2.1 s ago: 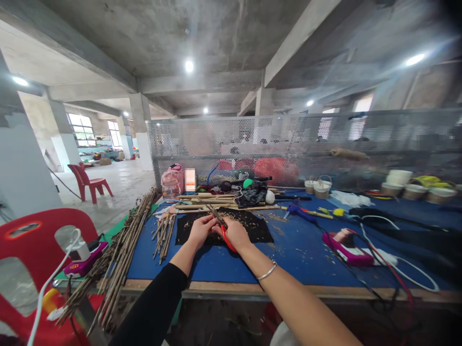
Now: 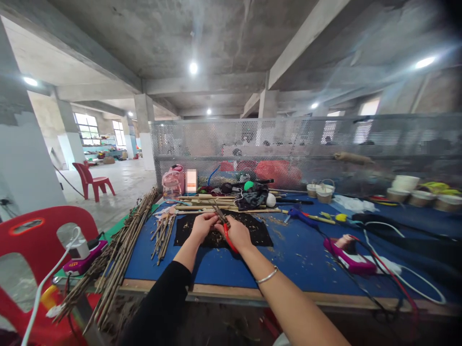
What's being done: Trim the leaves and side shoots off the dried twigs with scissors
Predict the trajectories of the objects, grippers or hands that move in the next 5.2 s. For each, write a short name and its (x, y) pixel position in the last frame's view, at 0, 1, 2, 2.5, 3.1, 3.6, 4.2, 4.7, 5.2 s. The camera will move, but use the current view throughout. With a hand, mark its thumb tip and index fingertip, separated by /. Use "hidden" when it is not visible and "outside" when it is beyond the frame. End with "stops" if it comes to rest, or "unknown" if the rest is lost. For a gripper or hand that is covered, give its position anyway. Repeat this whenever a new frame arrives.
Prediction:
right hand: (217, 226)/(223, 222) (214, 230)/(220, 226) stops

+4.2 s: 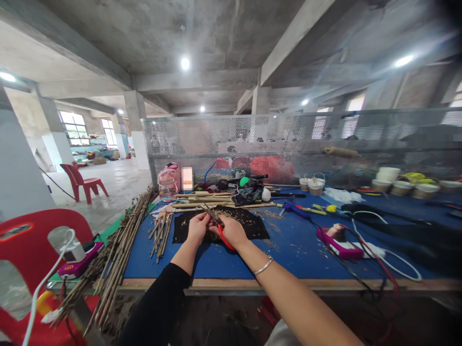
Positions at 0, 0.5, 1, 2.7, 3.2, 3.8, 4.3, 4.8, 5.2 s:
red-handled scissors: (219, 226) (219, 226) (218, 227) (223, 222) (223, 223) (222, 223) (227, 220) stops
thin dried twig: (211, 217) (209, 216) (209, 217) (164, 237) (166, 238) stops
thin dried twig: hidden hidden hidden hidden hidden (160, 235) (215, 236) stops
left hand: (212, 214)/(212, 215) (210, 212)/(211, 215) (210, 212)/(211, 216) (166, 228)/(163, 227) unknown
right hand: (211, 227)/(217, 221) (210, 230)/(216, 219) (211, 228)/(214, 220) (216, 222)/(222, 216) (215, 222)/(222, 217) (215, 222)/(222, 217) (218, 218)/(222, 214) stops

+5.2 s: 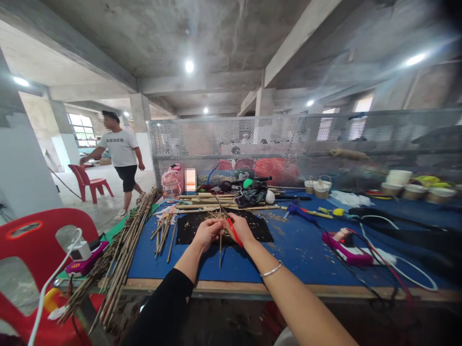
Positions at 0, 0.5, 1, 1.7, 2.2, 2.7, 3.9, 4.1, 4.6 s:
right hand: (221, 219)/(222, 220) (219, 224)/(223, 215) (219, 224)/(224, 213) (218, 222)/(221, 219) (217, 225)/(221, 217) stops

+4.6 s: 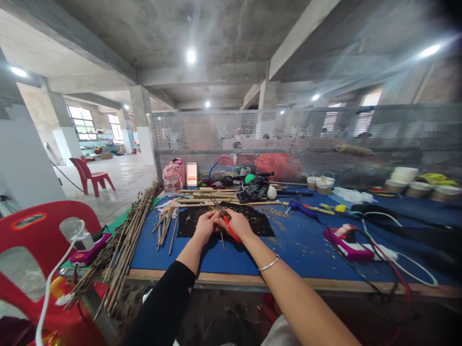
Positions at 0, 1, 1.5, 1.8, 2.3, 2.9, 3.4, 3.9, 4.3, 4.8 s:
thin dried twig: (221, 229) (221, 226) (220, 225) (220, 223) (219, 226) (218, 223) (217, 222) (219, 220) (217, 219) (217, 217)

